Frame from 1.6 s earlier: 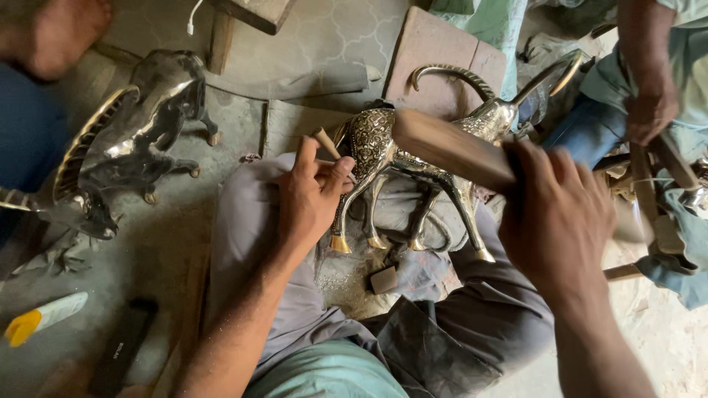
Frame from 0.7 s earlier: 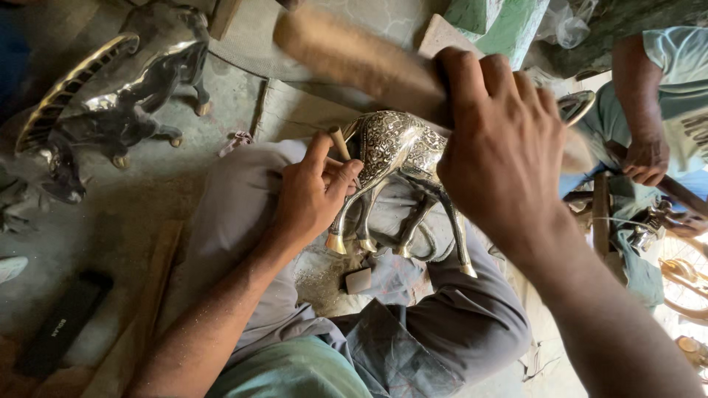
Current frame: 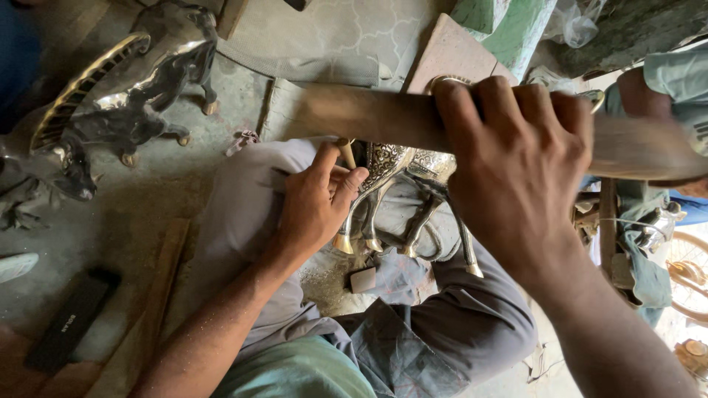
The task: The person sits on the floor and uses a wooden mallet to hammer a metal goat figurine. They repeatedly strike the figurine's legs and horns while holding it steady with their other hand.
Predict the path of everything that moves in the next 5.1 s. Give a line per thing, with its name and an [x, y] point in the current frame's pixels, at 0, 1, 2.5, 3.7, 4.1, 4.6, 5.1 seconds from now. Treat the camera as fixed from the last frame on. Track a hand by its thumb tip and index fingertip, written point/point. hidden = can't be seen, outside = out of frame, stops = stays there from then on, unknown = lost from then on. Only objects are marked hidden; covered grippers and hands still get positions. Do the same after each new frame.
wooden mallet stick: [509, 130] [495, 145] [440, 128] [427, 121] [507, 142] [523, 159] [448, 132]
small metal chisel: [351, 161] [348, 169] [339, 182] [334, 191] [332, 197] [329, 200] [335, 184]
left hand: [364, 171]/[350, 155] [361, 178]/[349, 155] [353, 190]/[337, 180] [348, 199]/[331, 188] [350, 203]/[332, 195] [350, 207]/[334, 204] [348, 195]/[333, 187]
right hand: [469, 120]/[452, 94] [485, 136]/[464, 103] [466, 149]/[454, 110] [459, 138]/[440, 107] [455, 132]/[439, 109] [470, 161]/[465, 130] [478, 166]/[481, 121]

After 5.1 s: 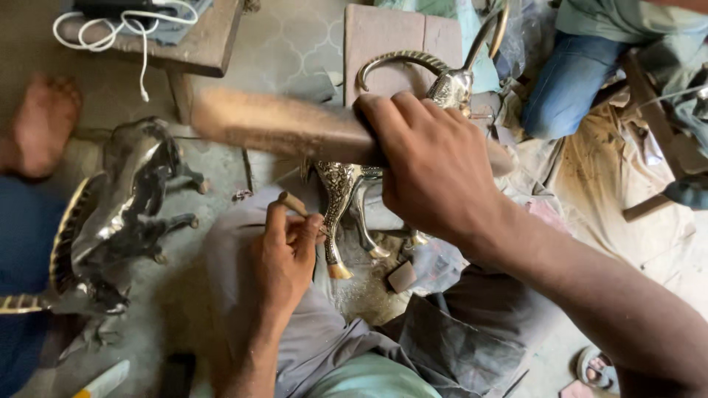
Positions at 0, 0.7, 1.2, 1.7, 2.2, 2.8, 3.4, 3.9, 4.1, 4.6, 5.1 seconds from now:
wooden mallet stick: [354, 135] [429, 152] [636, 325] hidden hidden hidden hidden hidden hidden [571, 191] [567, 177]
small metal chisel: [303, 212] [306, 216] [196, 275] [276, 222] [305, 141] [280, 279] [343, 204] [440, 168] [459, 169] [458, 172] [445, 165]
engraved brass goat figurine: [365, 168] [365, 168] [365, 168] [365, 168] [416, 181] [382, 297] stops
left hand: [318, 217]/[304, 215] [318, 220]/[305, 217] [219, 272]/[197, 262] [298, 237]/[292, 232] [315, 146]/[306, 151] [291, 279]/[295, 277] [357, 212]/[348, 207] [452, 187]/[440, 162] [464, 189]/[459, 161] [460, 189]/[460, 164] [451, 183]/[442, 162]
right hand: [399, 150]/[377, 112] [395, 153]/[380, 132] [605, 327]/[639, 338] unknown

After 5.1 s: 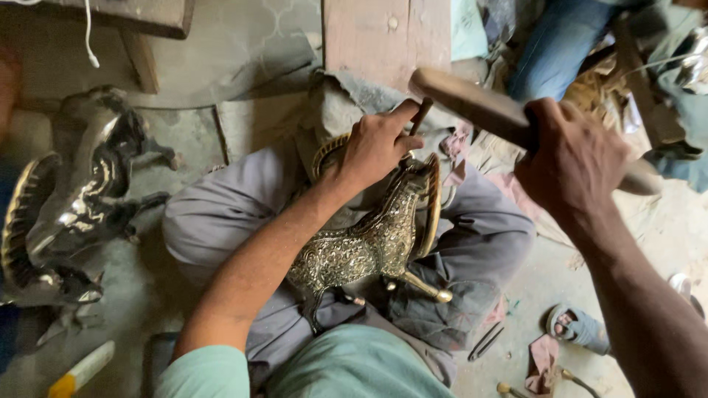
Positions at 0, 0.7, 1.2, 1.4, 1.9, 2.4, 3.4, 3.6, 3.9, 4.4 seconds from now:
wooden mallet stick: [535, 130] [547, 130] [533, 79] [526, 83] [531, 96] [512, 99] [508, 67] [507, 79] [515, 91] [521, 93]
small metal chisel: [417, 124] [410, 125] [396, 114] [397, 114] [397, 118] [397, 122] [395, 109] [395, 113] [397, 114] [382, 100]
left hand: [423, 142]/[413, 120] [415, 130]/[405, 116] [409, 123]/[395, 113] [406, 124]/[396, 110] [405, 129]/[396, 113] [406, 136]/[398, 120] [404, 122]/[392, 107] [406, 124]/[393, 108] [405, 128]/[394, 112] [398, 114]/[383, 108]
right hand: [541, 134]/[543, 111] [545, 128]/[552, 114] [547, 90]/[553, 56] [524, 80]/[518, 51] [521, 96]/[509, 66] [525, 107]/[517, 80] [528, 86]/[518, 49] [523, 96]/[512, 61] [524, 112]/[519, 74] [536, 103]/[534, 73]

